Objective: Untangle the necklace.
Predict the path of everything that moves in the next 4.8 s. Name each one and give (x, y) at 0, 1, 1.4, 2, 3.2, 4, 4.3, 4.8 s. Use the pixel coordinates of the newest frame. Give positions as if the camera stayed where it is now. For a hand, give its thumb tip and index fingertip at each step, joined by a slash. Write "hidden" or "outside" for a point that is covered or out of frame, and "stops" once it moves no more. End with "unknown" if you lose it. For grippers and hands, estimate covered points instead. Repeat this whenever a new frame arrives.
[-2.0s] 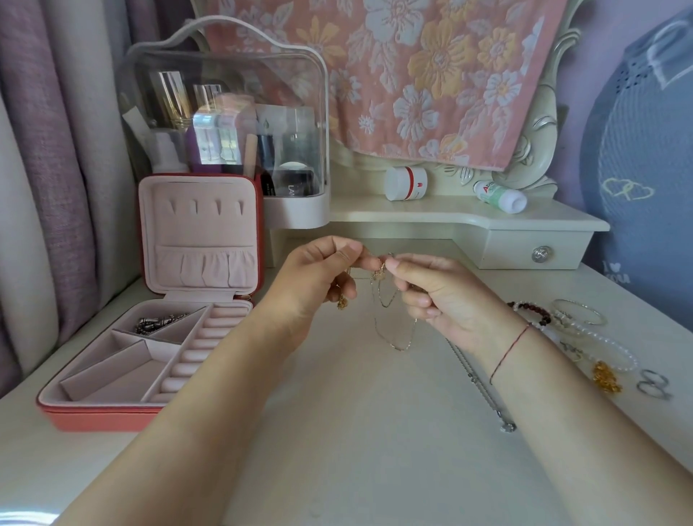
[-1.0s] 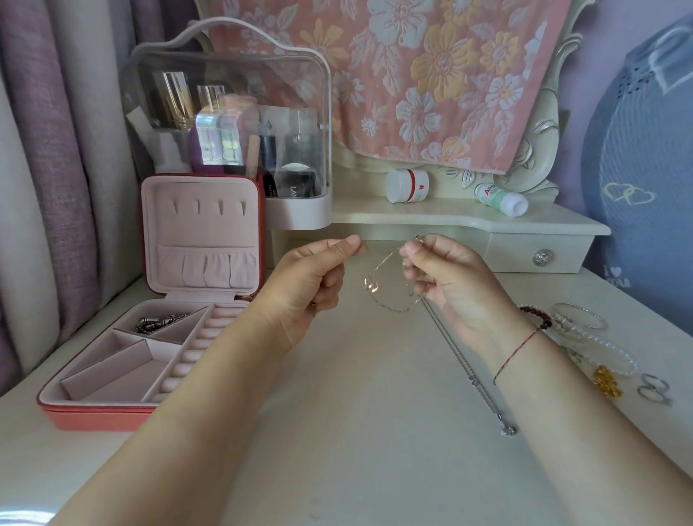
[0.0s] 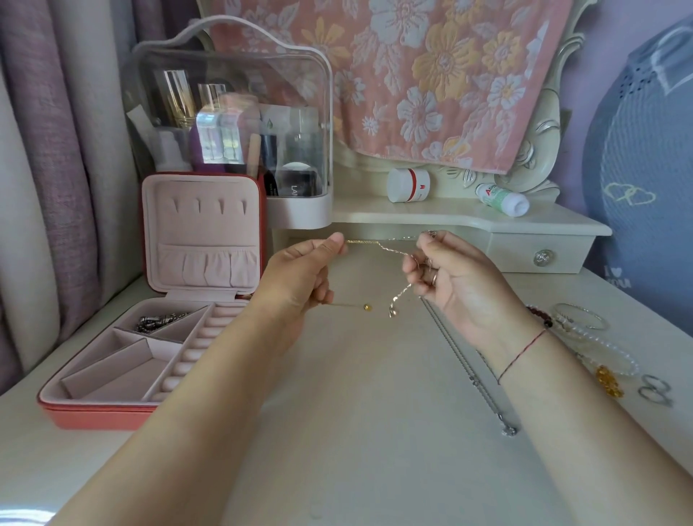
thin gold necklace with ball pendant: (344, 304) (344, 318) (344, 313) (365, 302) (355, 312) (354, 337) (361, 338) (361, 338)
rose-gold necklace with round pendant: (398, 266) (412, 272) (421, 236) (469, 233) (510, 229) (484, 245) (409, 280) (400, 292)
left hand: (340, 234)/(345, 250) (334, 257)/(335, 288) (352, 244)/(344, 286) (395, 276)/(372, 306) (321, 296)/(315, 309) (336, 302)/(325, 313) (362, 263)/(361, 280) (377, 248)/(387, 268)
right hand: (418, 236)/(421, 245) (456, 210)/(438, 185) (472, 146)/(456, 116) (515, 170)/(502, 141) (557, 163)/(534, 132) (523, 169)/(500, 149) (418, 233)/(416, 239) (393, 256)/(392, 262)

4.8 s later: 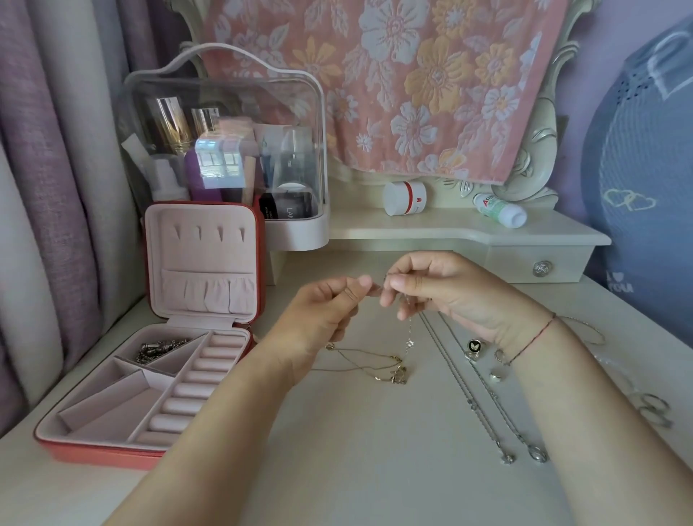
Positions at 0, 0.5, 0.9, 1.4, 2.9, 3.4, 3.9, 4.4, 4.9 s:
thin gold necklace with ball pendant: (355, 362) (355, 362) (355, 362) (355, 362) (355, 362) (355, 362) (355, 362) (408, 363) (396, 356)
rose-gold necklace with round pendant: (395, 320) (392, 311) (388, 312) (409, 272) (399, 344) (422, 368) (433, 375) (442, 382) (443, 382)
left hand: (372, 277)/(383, 294) (384, 298)/(379, 289) (391, 276)/(401, 292) (425, 160)/(435, 172) (399, 283)/(398, 289) (403, 292)/(399, 299) (409, 300)/(404, 301) (411, 359)/(406, 349) (385, 332)/(383, 338)
right hand: (388, 285)/(387, 289) (402, 258)/(392, 265) (393, 252)/(395, 261) (398, 333)/(384, 329) (427, 457)/(412, 433) (484, 463)/(466, 472) (491, 492)/(463, 463) (488, 494)/(465, 460) (490, 491)/(468, 460)

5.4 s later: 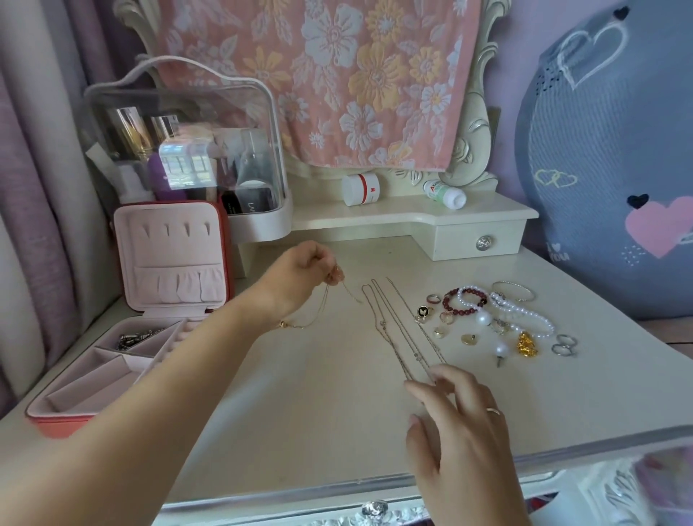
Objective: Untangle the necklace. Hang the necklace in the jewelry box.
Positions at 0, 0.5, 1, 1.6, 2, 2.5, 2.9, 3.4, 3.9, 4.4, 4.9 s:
thin gold necklace with ball pendant: (322, 302) (309, 303) (339, 326) (351, 338) (351, 337) (353, 336) (353, 336) (338, 344) stops
left hand: (330, 259)/(336, 268) (351, 246)/(347, 237) (337, 258)/(334, 249) (345, 288)/(350, 281) (348, 281)/(349, 274) (353, 276)/(353, 276) (353, 273)/(351, 272) (351, 277)/(340, 274) (329, 298)/(316, 286) (91, 316)/(104, 310) (91, 326)/(124, 341)
right hand: (418, 415)/(403, 389) (313, 320)/(323, 294) (350, 406)/(345, 385) (361, 420)/(369, 412) (370, 421)/(374, 411) (382, 421)/(378, 407) (375, 424)/(375, 406) (362, 418)/(380, 391) (364, 401)/(379, 369) (210, 366)/(230, 331) (201, 369)/(208, 340)

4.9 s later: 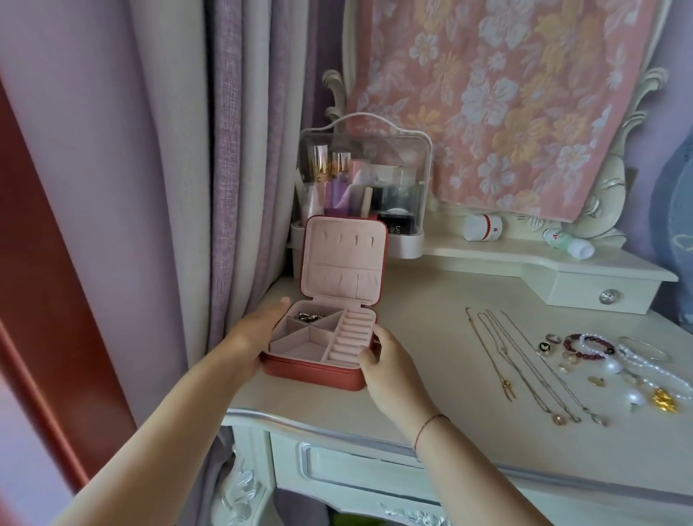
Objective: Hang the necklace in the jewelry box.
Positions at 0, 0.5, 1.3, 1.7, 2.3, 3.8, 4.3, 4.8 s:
red jewelry box with pink lining: (331, 309) (415, 321) (424, 318) stops
thin gold necklace with ball pendant: (488, 354) (488, 354) (488, 354) (531, 381) (466, 313) (433, 269) (431, 261) (421, 263)
left hand: (287, 297)/(299, 314) (381, 320)/(397, 325) (521, 381)/(520, 369) (517, 378)/(523, 378) (443, 311)/(457, 300) (426, 262)/(435, 269) (403, 235)/(403, 248) (399, 246)/(401, 246)
right hand: (362, 346)/(362, 327) (471, 355)/(464, 342) (568, 399)/(558, 384) (566, 399)/(557, 384) (460, 301)/(444, 305) (441, 257)/(430, 255) (449, 262)/(437, 262) (421, 259)/(417, 265)

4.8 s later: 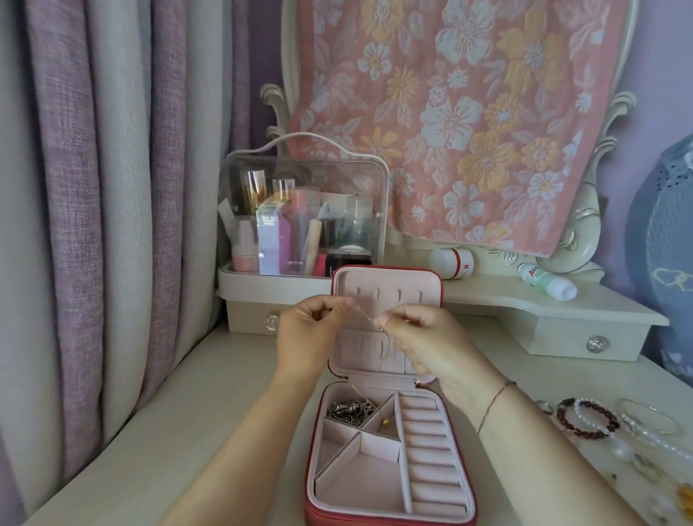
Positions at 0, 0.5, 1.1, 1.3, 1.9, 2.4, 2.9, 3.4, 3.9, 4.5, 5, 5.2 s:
thin gold necklace with ball pendant: (375, 331) (370, 322) (356, 318) (357, 324) (357, 334) (361, 336) (353, 322) (352, 315) (350, 307) stops
left hand: (351, 299)/(353, 299) (342, 278)/(338, 287) (343, 304)/(339, 314) (345, 330)/(353, 334) (328, 343)/(347, 348) (346, 330)/(350, 338) (337, 315)/(353, 342) (330, 312)/(348, 345) (378, 330)/(376, 343) (547, 514)/outside outside outside
right hand: (379, 316)/(373, 326) (375, 289)/(379, 314) (364, 302)/(371, 329) (359, 322)/(353, 337) (361, 358)/(354, 361) (383, 385)/(368, 400) (374, 280)/(357, 286) (376, 308)/(354, 303) (490, 396)/(481, 398) outside outside outside

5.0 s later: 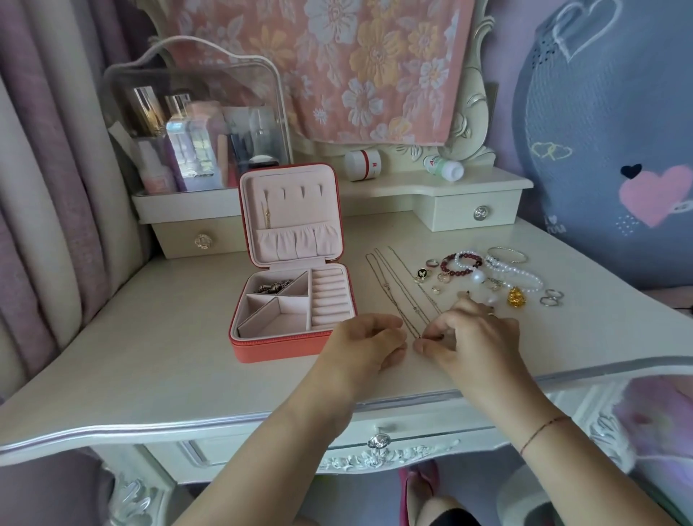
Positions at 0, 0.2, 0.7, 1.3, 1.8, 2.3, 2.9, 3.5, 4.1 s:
rose-gold necklace with round pendant: (392, 298) (392, 298) (392, 298) (392, 298) (393, 297) (394, 299) (410, 308) (297, 215) (293, 234)
left hand: (413, 332)/(407, 328) (408, 335)/(404, 327) (395, 336)/(402, 327) (407, 336)/(401, 328) (397, 331)/(403, 325) (406, 321)/(429, 334) (385, 236)/(405, 235) (281, 130)/(305, 128) (281, 188)/(298, 181)
right hand: (408, 338)/(421, 336) (408, 338)/(423, 337) (406, 343)/(425, 337) (413, 326)/(422, 331) (410, 343)/(416, 342) (412, 319)/(411, 310) (429, 365)/(433, 367) (310, 253)/(309, 255) (280, 200)/(273, 198)

